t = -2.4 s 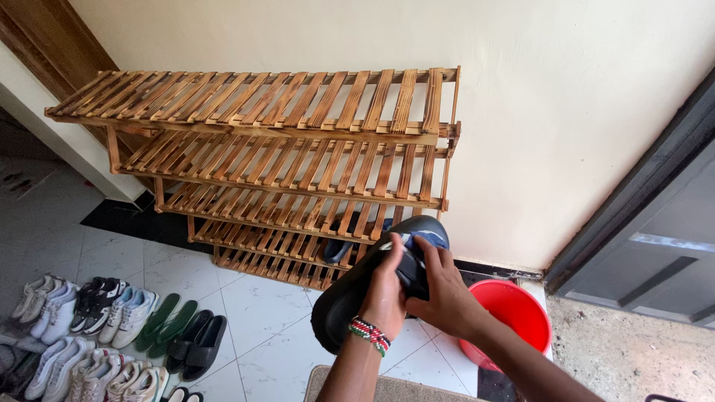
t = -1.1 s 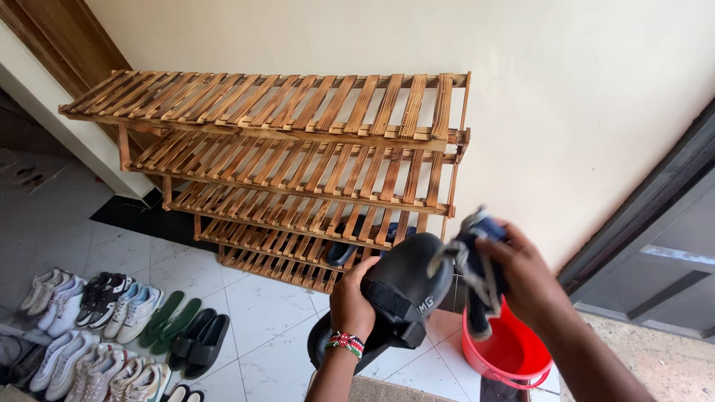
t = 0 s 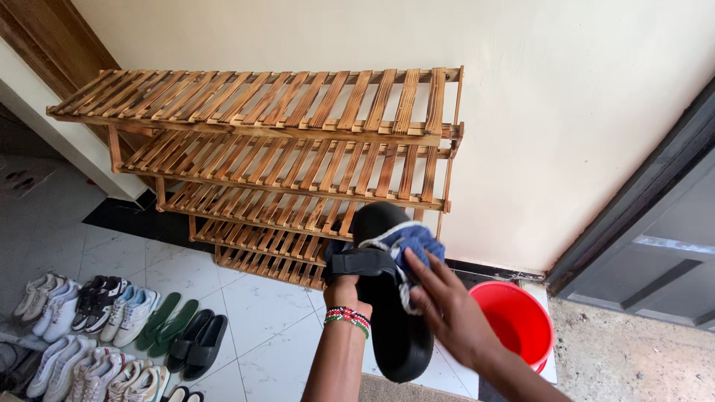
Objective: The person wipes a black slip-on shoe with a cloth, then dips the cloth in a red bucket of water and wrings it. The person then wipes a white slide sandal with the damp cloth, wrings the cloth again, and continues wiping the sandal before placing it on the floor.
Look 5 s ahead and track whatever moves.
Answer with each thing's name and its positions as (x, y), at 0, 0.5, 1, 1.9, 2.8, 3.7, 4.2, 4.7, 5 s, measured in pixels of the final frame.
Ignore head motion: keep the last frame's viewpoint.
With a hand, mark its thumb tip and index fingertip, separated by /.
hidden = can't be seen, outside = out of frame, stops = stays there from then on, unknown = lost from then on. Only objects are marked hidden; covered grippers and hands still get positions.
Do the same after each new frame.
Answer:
black slip-on shoe: (389, 293) (427, 289) (437, 305) (378, 272) (378, 284) (446, 282) (450, 271) (434, 289) (426, 281)
blue cloth with white trim: (411, 251) (452, 258) (451, 265) (486, 268) (424, 263) (459, 282) (457, 271) (441, 278) (432, 282)
left hand: (355, 261)/(351, 258) (423, 275)/(398, 268) (377, 260)/(359, 251) (343, 256)/(336, 238) (364, 264)/(360, 246) (398, 256)/(383, 241) (406, 265)/(372, 231) (412, 264)/(417, 255) (393, 257)/(400, 257)
right hand: (416, 294)/(409, 252) (447, 272)/(440, 234) (446, 274)/(438, 245) (493, 258)/(485, 233) (423, 262)/(429, 245) (440, 315)/(420, 291) (436, 302)/(411, 287) (423, 310)/(411, 291) (421, 299)/(409, 289)

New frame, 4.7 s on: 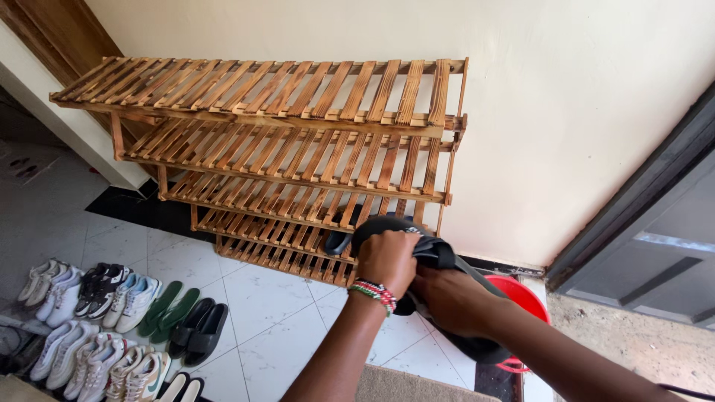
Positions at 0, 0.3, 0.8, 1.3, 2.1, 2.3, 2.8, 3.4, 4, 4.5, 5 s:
black slip-on shoe: (430, 279) (423, 272) (386, 270) (412, 275) (432, 268) (401, 271) (386, 271) (420, 291) (434, 291) (475, 289) (403, 291)
blue cloth with white trim: (438, 268) (428, 272) (413, 279) (414, 260) (416, 229) (408, 262) (411, 287) (418, 292) (425, 297) (457, 288) (508, 235)
left hand: (409, 254)/(414, 245) (390, 248)/(397, 248) (360, 246)/(363, 245) (384, 249)/(394, 238) (395, 232)/(406, 228) (372, 251)/(375, 237) (397, 255)/(387, 255) (393, 267)/(404, 255) (396, 265)/(388, 267) (416, 316)/(437, 245) (396, 279)/(390, 281)
right hand: (420, 300)/(408, 281) (417, 289)/(406, 279) (427, 332)/(426, 284) (395, 322)/(394, 279) (413, 277)/(408, 270) (444, 275)/(423, 275) (415, 361)/(399, 287) (420, 331)/(420, 297) (407, 330)/(405, 282) (453, 321)/(437, 283) (500, 227)/(517, 218)

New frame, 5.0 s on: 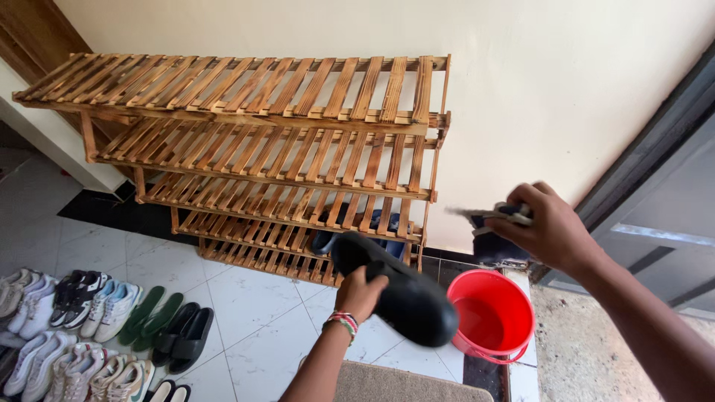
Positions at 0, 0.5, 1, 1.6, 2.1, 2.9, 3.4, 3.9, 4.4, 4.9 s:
black slip-on shoe: (395, 290) (411, 269) (397, 270) (405, 244) (408, 248) (418, 280) (400, 282) (391, 278) (376, 269) (330, 284)
blue cloth with white trim: (498, 232) (437, 248) (402, 238) (422, 266) (425, 303) (479, 227) (418, 245) (458, 240) (395, 251) (447, 252)
left hand: (388, 278)/(382, 281) (378, 249)/(405, 245) (357, 229)/(398, 229) (375, 221)/(401, 216) (358, 225)/(398, 228) (364, 245)/(401, 247) (345, 238)/(385, 236) (455, 302)/(452, 304) (424, 308)/(411, 307) (289, 260)/(316, 263)
right hand: (490, 225)/(506, 215) (417, 229)/(424, 202) (413, 267)/(398, 233) (414, 285)/(405, 262) (411, 295)/(405, 277) (491, 218)/(478, 185) (424, 283)/(402, 256) (470, 244)/(458, 215) (408, 254)/(393, 233) (443, 234)/(445, 231)

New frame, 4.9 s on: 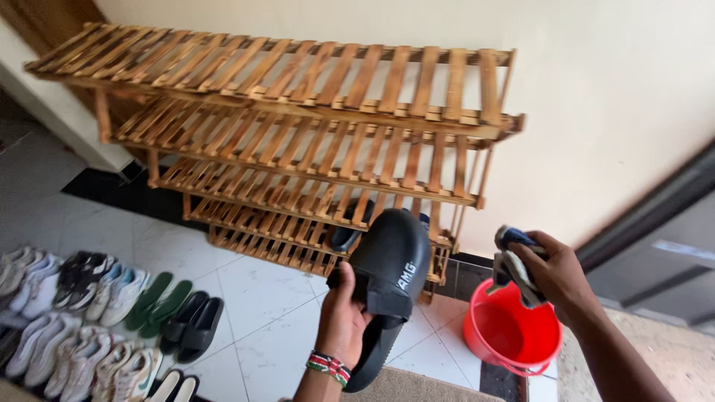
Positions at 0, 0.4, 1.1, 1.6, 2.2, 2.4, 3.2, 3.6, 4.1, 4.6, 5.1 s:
black slip-on shoe: (382, 293) (304, 294) (372, 293) (385, 262) (382, 261) (380, 243) (379, 227) (379, 227) (379, 227) hidden hidden
blue cloth with white trim: (516, 266) (359, 348) (387, 307) (397, 293) (393, 288) (393, 271) (386, 256) (460, 291) (564, 325) (579, 298) (579, 298)
red plastic bucket: (513, 326) (513, 326) (513, 326) (513, 326) (513, 326) (513, 326) (513, 326) (513, 326) (513, 326) (512, 348) (530, 357)
black slip-on shoe: (351, 227) (351, 227) (351, 227) (351, 227) (345, 225) (333, 224) (347, 218) (347, 218) hidden hidden hidden
left hand: (347, 267)/(371, 270) (289, 278)/(303, 272) (323, 327)/(327, 328) (345, 248)/(337, 253) (337, 250)/(339, 257) (329, 250)/(331, 258) (357, 281)/(356, 281) (398, 311)/(402, 312) (488, 334)/(491, 335) (498, 303)/(494, 279) (493, 323)/(489, 303)
right hand: (516, 246)/(512, 241) (337, 327)/(364, 325) (391, 310)/(405, 314) (403, 278)/(413, 284) (399, 274)/(409, 279) (395, 253)/(407, 261) (398, 244)/(399, 244) (477, 288)/(468, 289) (574, 339)/(565, 338) (584, 366)/(593, 363) (579, 390)/(584, 377)

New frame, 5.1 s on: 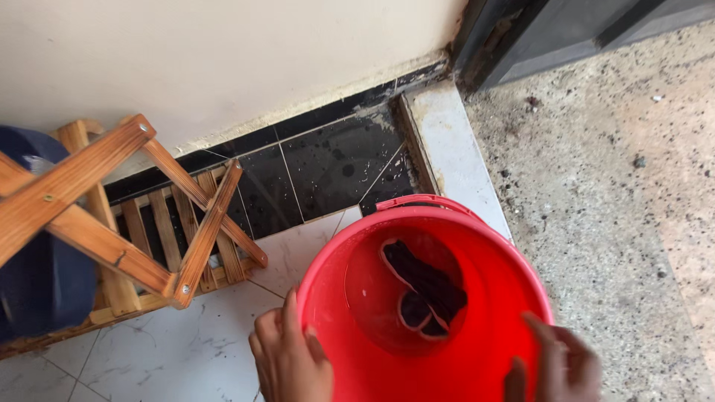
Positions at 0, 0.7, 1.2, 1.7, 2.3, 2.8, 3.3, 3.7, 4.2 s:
blue cloth with white trim: (422, 290) (402, 228) (380, 265) (382, 224) (404, 268) (377, 292) (384, 259) (382, 265) (380, 249)
red plastic bucket: (422, 313) (425, 282) stops
left hand: (309, 332)/(292, 285) (390, 277)/(377, 262) (394, 266)/(409, 279) (364, 242)/(374, 250) (397, 297)/(408, 303) (394, 278)/(398, 288) (356, 249)/(382, 263) (384, 299)/(394, 282) (367, 282)/(355, 272)
right hand: (514, 358)/(522, 323) (426, 280)/(425, 261) (364, 314)/(366, 313) (425, 262)/(419, 247) (403, 295)/(420, 293) (356, 316)/(365, 315) (411, 302)/(411, 264) (399, 317)/(400, 303) (427, 257)/(444, 258)

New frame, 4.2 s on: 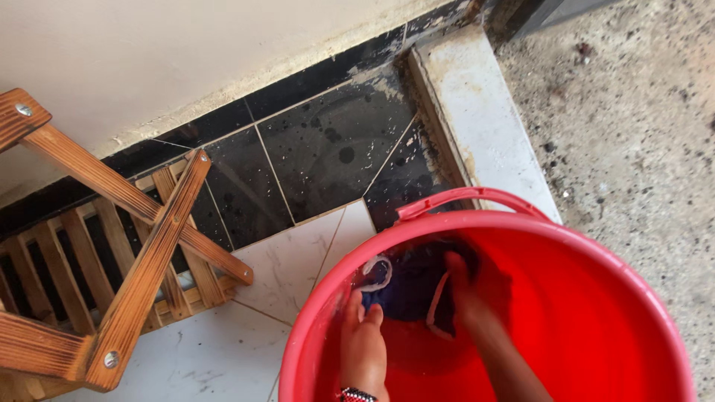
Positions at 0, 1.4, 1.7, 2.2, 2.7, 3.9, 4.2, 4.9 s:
blue cloth with white trim: (408, 285) (395, 281) (404, 335) (415, 300) (435, 286) outside outside (466, 343)
left hand: (376, 302)/(358, 285) (396, 290)/(405, 298) (416, 288)/(423, 300) (352, 282)/(389, 289) (401, 320)/(388, 319) (456, 367)/(492, 341) outside (473, 379)/(468, 381)
right hand: (451, 262)/(471, 261) (407, 333)/(410, 313) (390, 363)/(394, 373) (462, 297)/(442, 290) (457, 334)/(458, 315) (498, 297)/(446, 278) (468, 275)/(427, 262) (440, 269)/(449, 287)

